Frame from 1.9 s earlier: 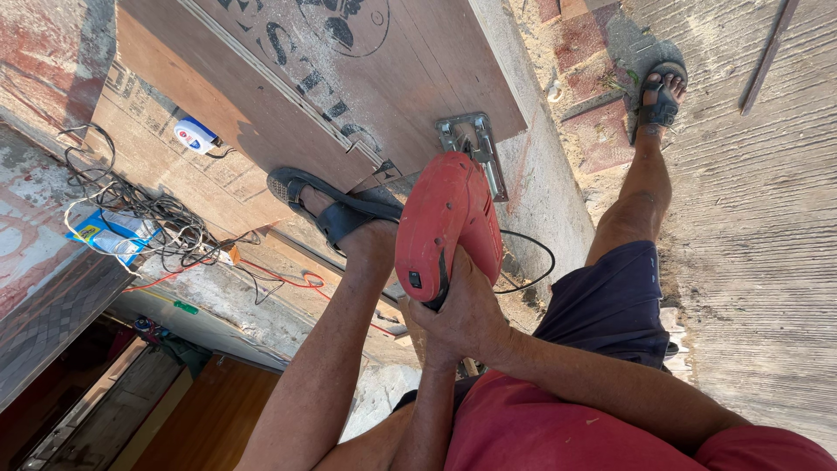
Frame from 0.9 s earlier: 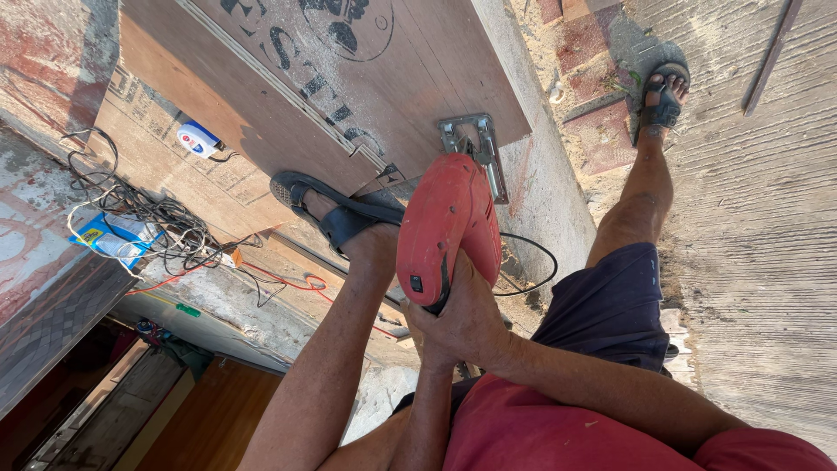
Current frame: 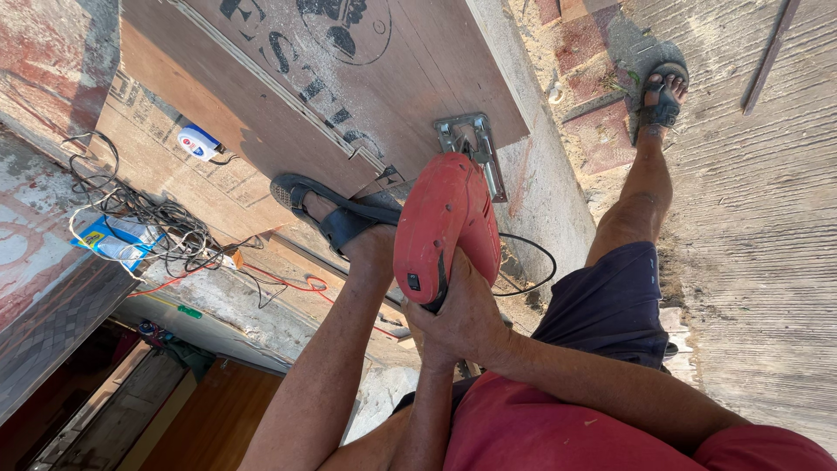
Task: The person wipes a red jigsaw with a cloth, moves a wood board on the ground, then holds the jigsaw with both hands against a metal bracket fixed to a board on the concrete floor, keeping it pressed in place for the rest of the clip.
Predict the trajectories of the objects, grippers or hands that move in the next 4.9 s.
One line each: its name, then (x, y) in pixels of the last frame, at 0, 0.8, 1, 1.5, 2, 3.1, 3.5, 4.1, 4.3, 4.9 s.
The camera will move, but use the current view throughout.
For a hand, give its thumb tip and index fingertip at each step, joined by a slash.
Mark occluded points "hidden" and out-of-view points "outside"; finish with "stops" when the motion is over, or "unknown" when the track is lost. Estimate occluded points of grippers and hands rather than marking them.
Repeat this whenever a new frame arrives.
red jigsaw: (447, 221) (447, 220) (446, 219) (446, 218) (445, 216) (444, 213) (445, 210) (458, 218) (467, 226) (476, 230)
left hand: (467, 298)/(440, 276) (469, 296)/(445, 274) (469, 298)/(444, 275) (465, 296)/(441, 275) (466, 296)/(442, 273) (475, 296)/(445, 266) (486, 295)/(448, 262) (502, 300)/(465, 265) (512, 305)/(472, 270) (530, 308)/(492, 274)
right hand: (409, 303)/(430, 245) (407, 303)/(430, 243) (407, 302)/(429, 242) (408, 302)/(428, 239) (406, 299)/(422, 240) (407, 297)/(421, 245) (407, 289)/(422, 240) (426, 296)/(444, 242) (437, 300)/(454, 249) (450, 305)/(462, 259)

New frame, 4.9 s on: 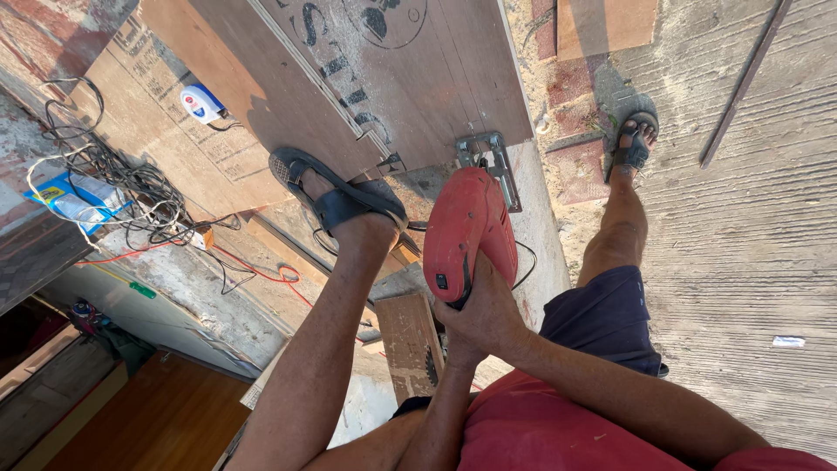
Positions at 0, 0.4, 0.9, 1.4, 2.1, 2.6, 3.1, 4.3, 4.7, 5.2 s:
red jigsaw: (468, 230) (489, 249) (477, 229) (469, 231) stops
left hand: (508, 314)/(475, 278) (520, 327)/(487, 294) (513, 319)/(475, 285) (493, 318)/(463, 285) (475, 313)/(447, 290) (478, 311)/(448, 284) (482, 314)/(450, 284) (487, 316)/(454, 283) (488, 323)/(457, 286) (483, 316)/(453, 285)
right hand: (438, 295)/(455, 253) (455, 307)/(474, 261) (449, 298)/(468, 254) (437, 303)/(460, 251) (436, 305)/(452, 257) (433, 305)/(450, 254) stops

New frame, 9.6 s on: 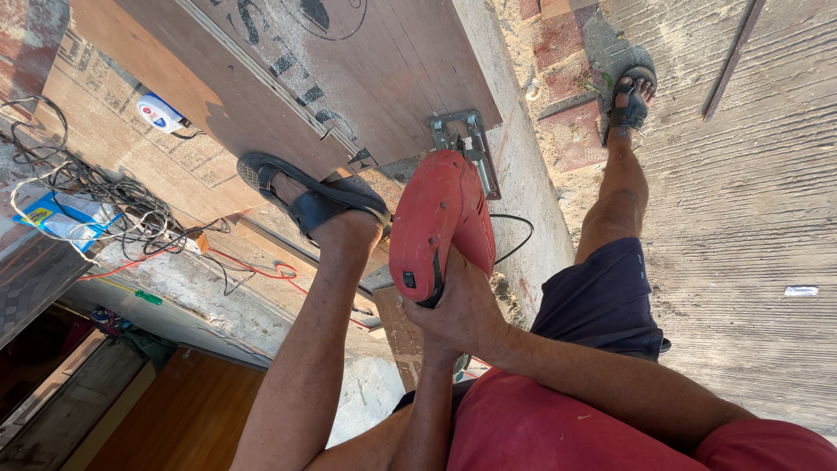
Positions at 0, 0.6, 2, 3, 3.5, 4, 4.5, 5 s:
left hand: (471, 299)/(440, 268) (469, 294)/(439, 269) (458, 297)/(440, 273) (459, 293)/(440, 275) (462, 298)/(444, 268) (459, 296)/(441, 270) (457, 292)/(435, 269) (448, 286)/(416, 279)

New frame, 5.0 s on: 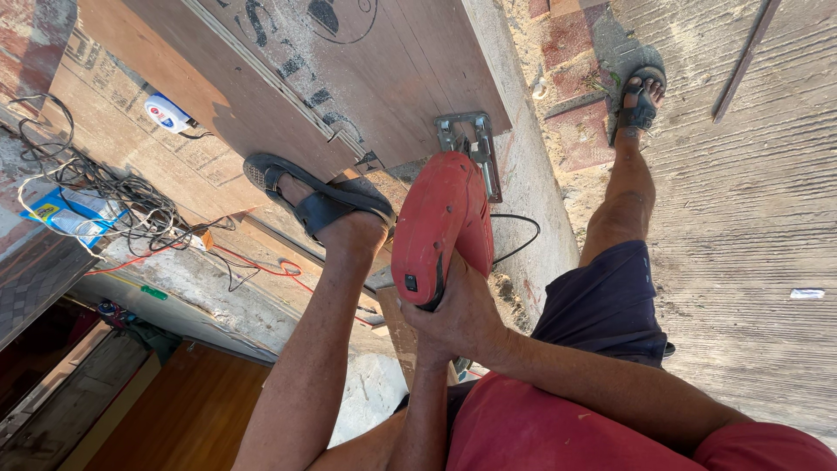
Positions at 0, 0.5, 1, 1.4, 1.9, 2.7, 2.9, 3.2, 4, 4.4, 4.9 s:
left hand: (454, 287)/(423, 279) (463, 286)/(435, 267) (464, 300)/(443, 274) (467, 304)/(441, 270) (465, 305)/(440, 269) (459, 299)/(440, 270) stops

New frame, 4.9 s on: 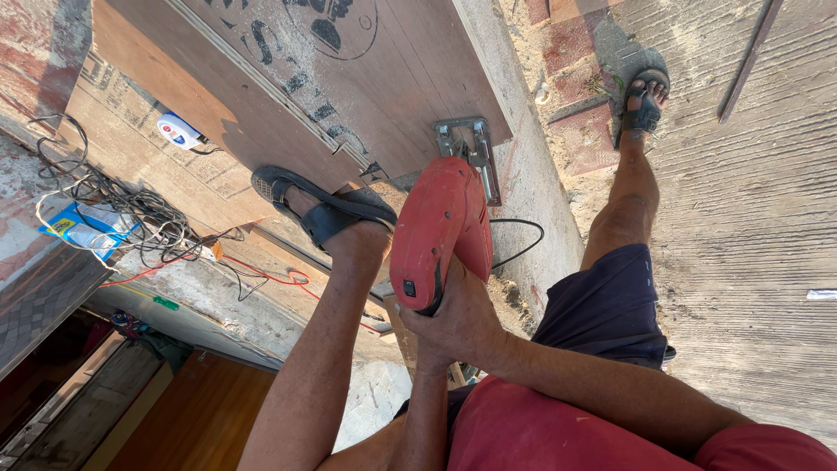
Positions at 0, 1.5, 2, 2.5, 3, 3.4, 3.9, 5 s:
left hand: (462, 301)/(444, 275) (465, 301)/(442, 274) (464, 300)/(435, 273) (466, 302)/(436, 274) (457, 297)/(433, 274) (460, 300)/(433, 274) (461, 300)/(433, 273) (444, 298)/(423, 277)

